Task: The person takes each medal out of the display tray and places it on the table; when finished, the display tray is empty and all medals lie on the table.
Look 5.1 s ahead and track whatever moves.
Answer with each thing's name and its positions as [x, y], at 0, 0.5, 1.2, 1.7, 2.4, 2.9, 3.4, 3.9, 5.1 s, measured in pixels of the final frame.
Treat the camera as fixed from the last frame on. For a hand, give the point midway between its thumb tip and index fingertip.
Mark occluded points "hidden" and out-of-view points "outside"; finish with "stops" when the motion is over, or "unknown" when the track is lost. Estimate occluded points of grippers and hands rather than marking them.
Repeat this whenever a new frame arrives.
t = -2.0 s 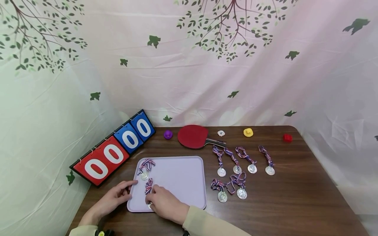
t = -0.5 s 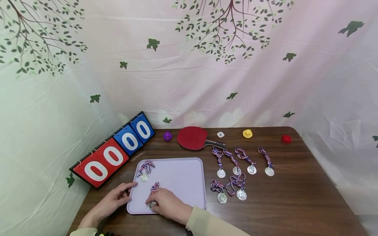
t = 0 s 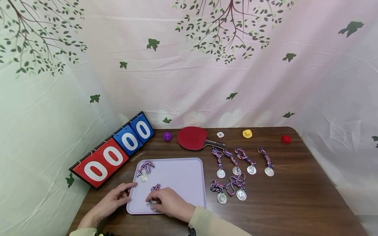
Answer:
silver medal with striped ribbon: [154, 203] [164, 201] [195, 188] [220, 184] [253, 181] [260, 191] [256, 191] stops
right hand: [151, 208] [161, 205] [194, 195] [221, 185] [255, 181] [261, 191] [258, 190] [257, 190] [206, 181]

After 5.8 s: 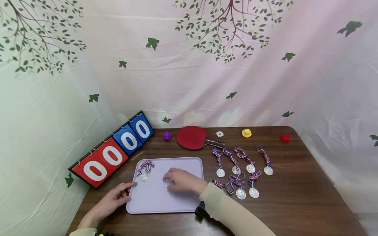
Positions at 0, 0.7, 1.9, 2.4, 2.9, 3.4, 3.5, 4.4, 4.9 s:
silver medal with striped ribbon: [144, 175] [144, 175] [152, 179] [155, 180] [161, 179] [164, 180] [165, 180] [191, 173] [222, 171]
right hand: [167, 185] [146, 184] [154, 184] [156, 186] [159, 185] [163, 183] [164, 183] [192, 176] [225, 172]

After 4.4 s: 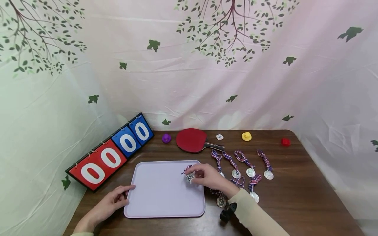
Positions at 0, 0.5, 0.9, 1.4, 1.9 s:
silver medal with striped ribbon: [190, 176] [222, 174] [246, 176] [274, 191] hidden
right hand: [191, 179] [225, 175] [250, 179] [277, 192] unknown

